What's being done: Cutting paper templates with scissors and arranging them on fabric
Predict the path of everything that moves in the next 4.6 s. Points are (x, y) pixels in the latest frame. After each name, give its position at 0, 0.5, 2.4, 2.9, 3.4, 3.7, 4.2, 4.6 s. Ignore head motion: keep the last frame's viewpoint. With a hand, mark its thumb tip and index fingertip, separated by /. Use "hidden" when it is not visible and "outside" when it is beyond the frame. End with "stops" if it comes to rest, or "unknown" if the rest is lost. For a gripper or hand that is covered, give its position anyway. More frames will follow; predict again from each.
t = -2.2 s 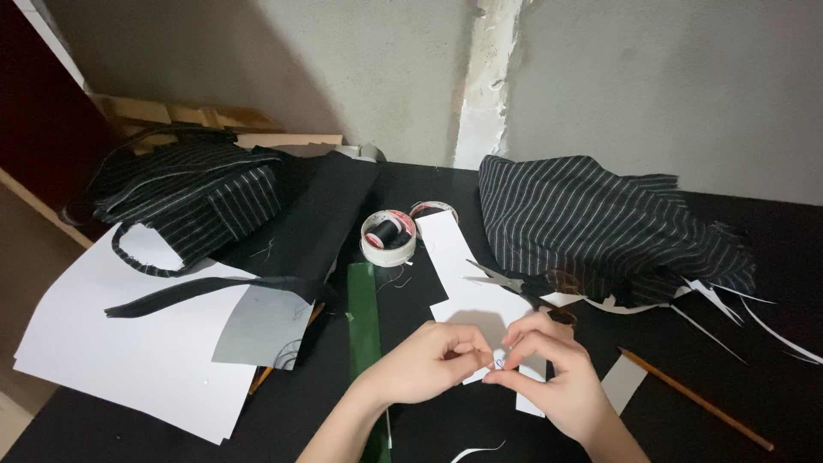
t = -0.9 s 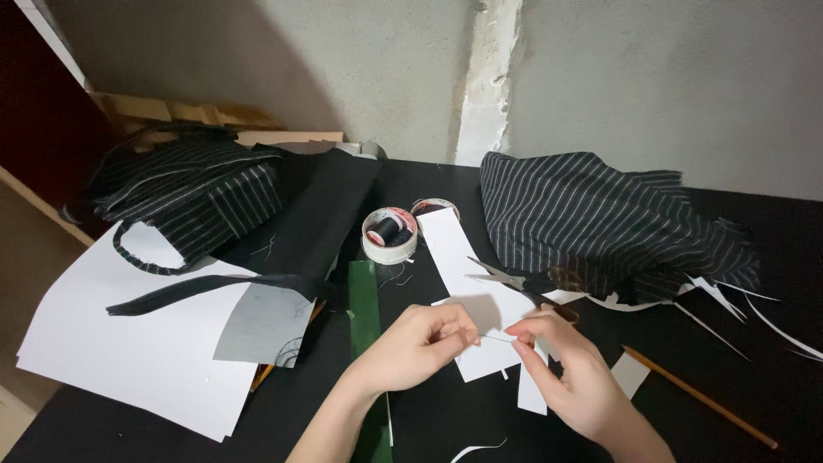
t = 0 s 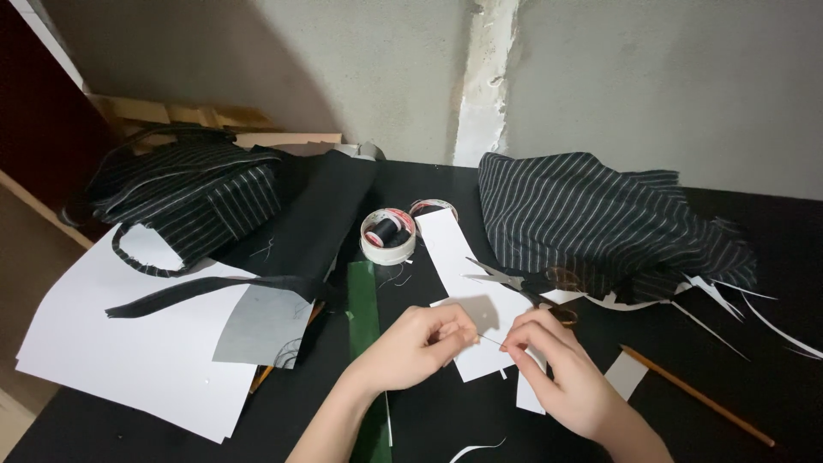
needle with black thread: (491, 341) (492, 339) hidden hidden hidden (528, 360) (502, 349) (483, 349)
left hand: (475, 335)/(457, 355) (482, 342)/(481, 354) (91, 161)/(102, 155) (199, 188)/(209, 190) (343, 258)/(351, 264) (382, 312)/(389, 313) (372, 316)/(381, 298) (355, 310)/(372, 294)
right hand: (514, 348)/(507, 358) (487, 391)/(481, 334) unknown

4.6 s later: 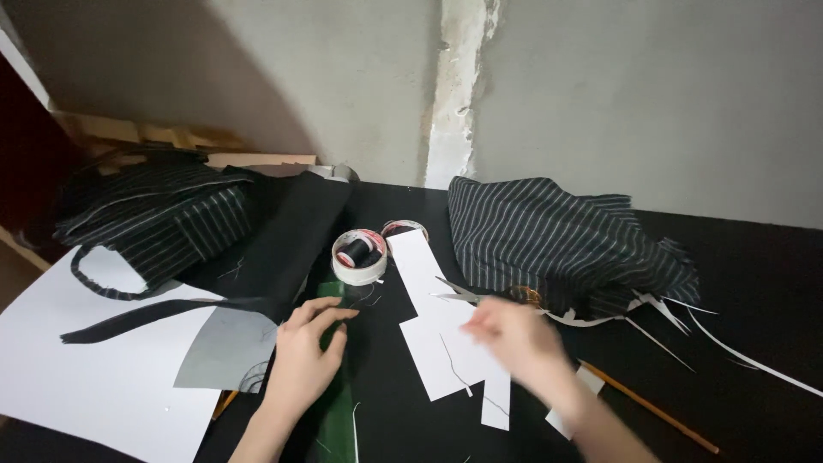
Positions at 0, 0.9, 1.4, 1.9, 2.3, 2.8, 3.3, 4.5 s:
black pinstriped fabric: (562, 248) (553, 246) (578, 226) (600, 228) (598, 239) (566, 271) (572, 270) (583, 283)
white rectangular paper template: (496, 400) (496, 400) (496, 400) (496, 400) (496, 400) (496, 400) (496, 400) (593, 410)
left hand: (339, 331)/(356, 315) (470, 353)/(473, 333) (621, 303)/(587, 285) (575, 218)/(569, 234) (523, 190)/(526, 212) (526, 328)/(504, 322) (518, 376)/(485, 339) (513, 333)/(511, 320)
right hand: (465, 329)/(478, 335) (672, 281)/(659, 261) (690, 184)/(678, 184) (702, 188)/(715, 188) (703, 214)/(732, 227) (679, 254)/(675, 239) (574, 408)/(597, 399) (594, 436)/(572, 397)

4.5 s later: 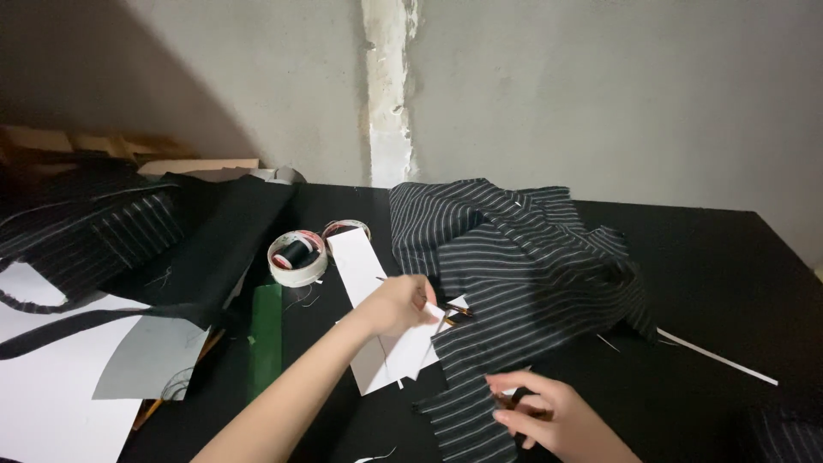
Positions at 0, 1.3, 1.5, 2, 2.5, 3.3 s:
black pinstriped fabric: (508, 270) (506, 257) (484, 258) (474, 268) (466, 261) (464, 251)
white rectangular paper template: (509, 391) (719, 347) (691, 343) (621, 350) (572, 296) (597, 289)
left hand: (434, 322)/(433, 309) (445, 259)/(447, 260) (390, 216)/(387, 211) (462, 341)/(416, 352) (470, 330)/(472, 329) (381, 248)/(383, 259)
right hand: (498, 414)/(485, 379) (725, 347)/(720, 344) (699, 340)/(689, 341) (628, 340)/(616, 339) (575, 295)/(572, 303) (601, 286)/(608, 290)

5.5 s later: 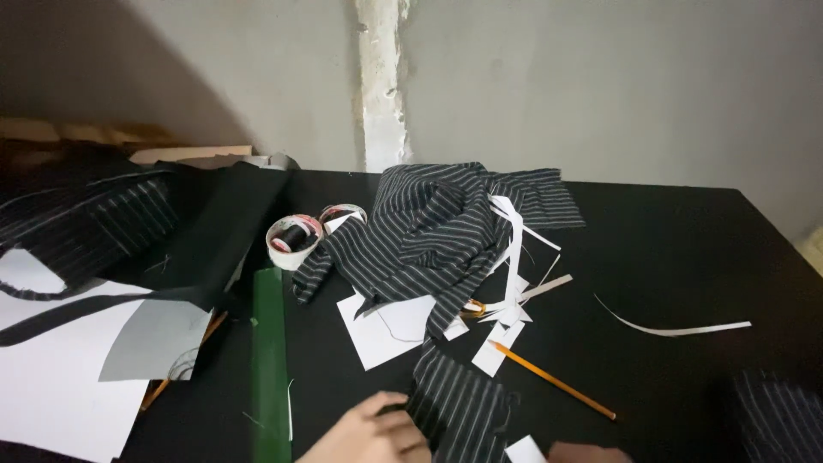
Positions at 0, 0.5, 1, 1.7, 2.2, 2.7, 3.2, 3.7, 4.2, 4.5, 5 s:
white rectangular paper template: hidden (507, 424) (514, 448) (470, 436) (458, 433) (495, 436) (521, 431) (528, 402) (461, 402) (458, 395) (456, 395)
left hand: (429, 449)/(423, 457) (451, 459)/(469, 368) (450, 453)/(462, 359) outside/(441, 420) outside/(458, 461) outside/(452, 444) outside/(468, 423) (440, 444)/(438, 388) (448, 440)/(442, 410) (450, 443)/(428, 408) (451, 445)/(442, 385)

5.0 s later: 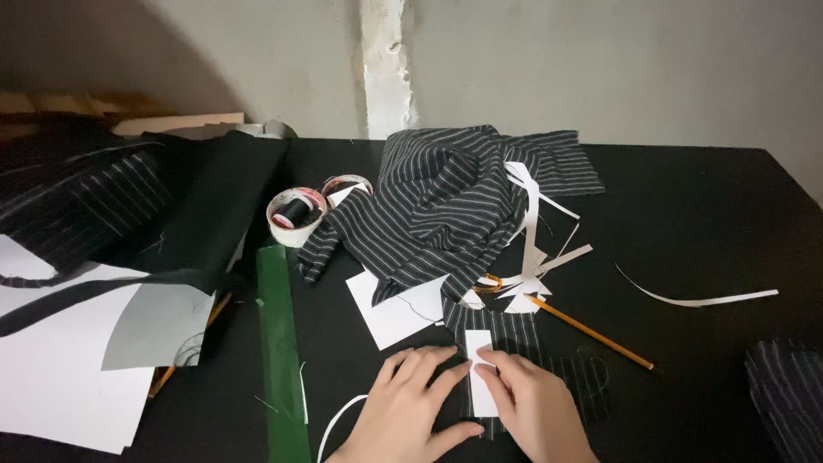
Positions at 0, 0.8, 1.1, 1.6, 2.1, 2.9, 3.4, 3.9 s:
right hand: (480, 375)/(479, 354) (487, 376)/(483, 352) (487, 380)/(480, 346) (486, 378)/(478, 345) (487, 378)/(480, 348) (488, 376)/(480, 347) (489, 375)/(483, 346) (515, 353)/(512, 331)

